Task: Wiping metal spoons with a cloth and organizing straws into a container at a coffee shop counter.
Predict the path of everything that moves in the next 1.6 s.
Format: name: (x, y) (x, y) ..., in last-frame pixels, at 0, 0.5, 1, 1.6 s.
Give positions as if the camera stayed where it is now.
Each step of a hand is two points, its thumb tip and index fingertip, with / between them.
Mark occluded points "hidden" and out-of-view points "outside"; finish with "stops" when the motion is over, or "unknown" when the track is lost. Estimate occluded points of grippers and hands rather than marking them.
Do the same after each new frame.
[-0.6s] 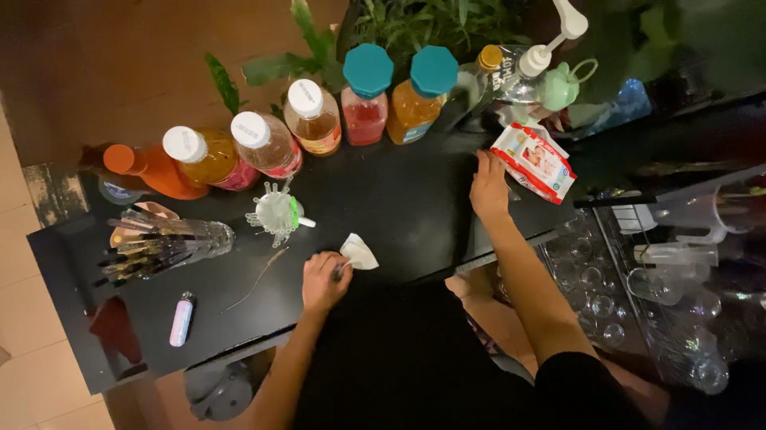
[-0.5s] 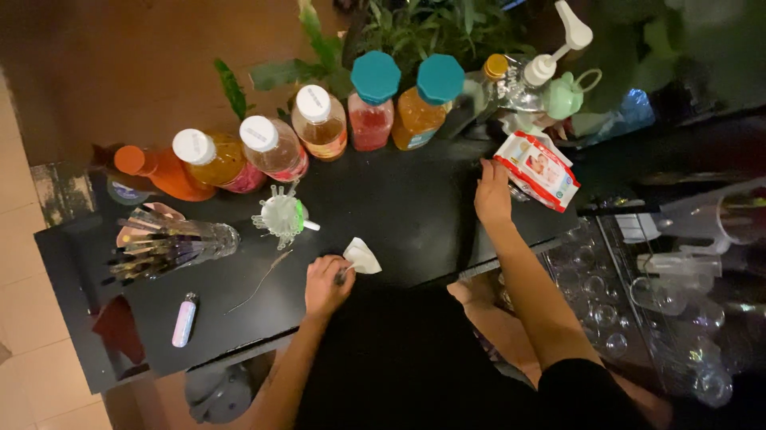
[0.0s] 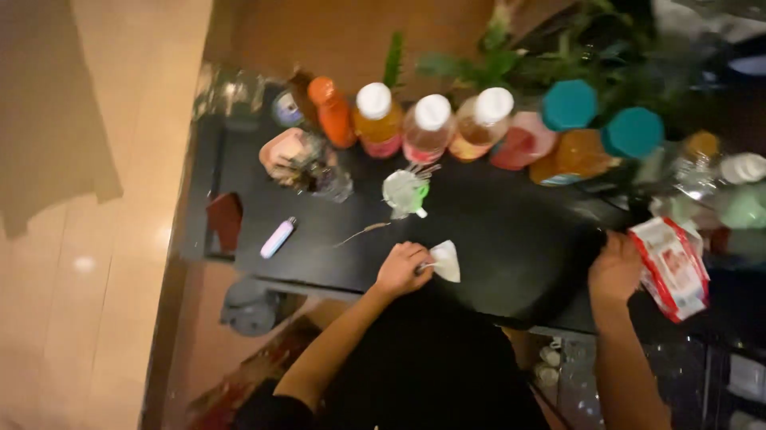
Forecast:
white cloth: (445, 260) (431, 263) stops
metal spoon: hidden hidden (587, 237) (568, 216)
right hand: (599, 249)/(603, 231) (589, 243)/(595, 226) (586, 245)/(593, 227) (569, 235)/(570, 222)

